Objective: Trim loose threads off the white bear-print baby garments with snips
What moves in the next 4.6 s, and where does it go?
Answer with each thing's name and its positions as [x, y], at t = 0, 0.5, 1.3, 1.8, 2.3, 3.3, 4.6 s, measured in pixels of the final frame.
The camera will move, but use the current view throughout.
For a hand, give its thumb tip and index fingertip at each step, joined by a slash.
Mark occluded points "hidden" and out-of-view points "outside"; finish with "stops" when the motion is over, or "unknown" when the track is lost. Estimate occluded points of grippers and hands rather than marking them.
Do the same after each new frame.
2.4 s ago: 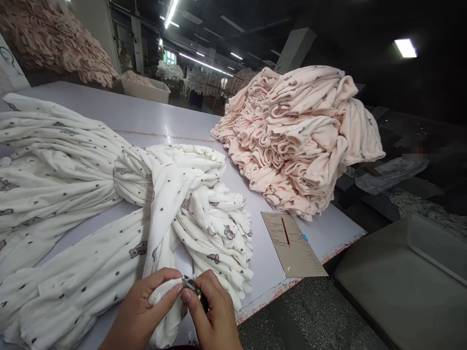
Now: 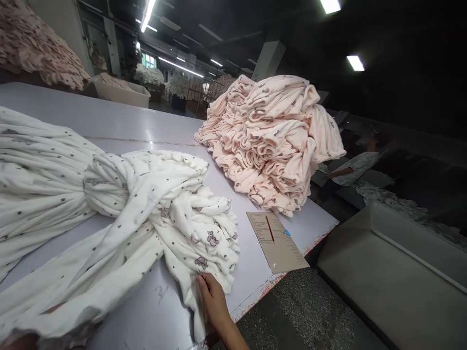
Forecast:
green-handled thread snips: hidden [197, 296] [175, 318] [197, 300] [178, 309] [181, 335] hidden
white bear-print baby garment: [186, 277] [170, 294] [158, 297] stops
right hand: [200, 277]/[196, 283] [182, 292]/[177, 294] [160, 323]/[167, 313] [181, 301]/[183, 302] [168, 312]/[171, 333] [164, 343]/outside [165, 324]/outside

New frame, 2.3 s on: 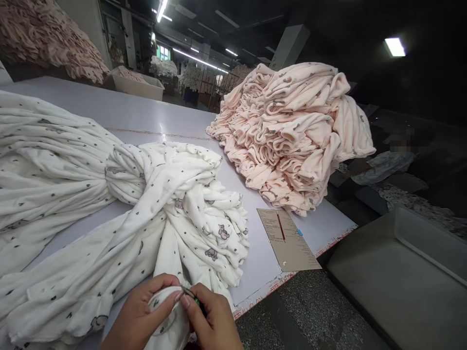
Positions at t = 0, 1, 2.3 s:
green-handled thread snips: [192, 296] [196, 320] hidden
left hand: [181, 289]/[180, 290] [166, 306]/[162, 325] [161, 310]/[157, 334]
right hand: [183, 297]/[185, 316] [180, 325]/[186, 339] [181, 308]/[187, 336]

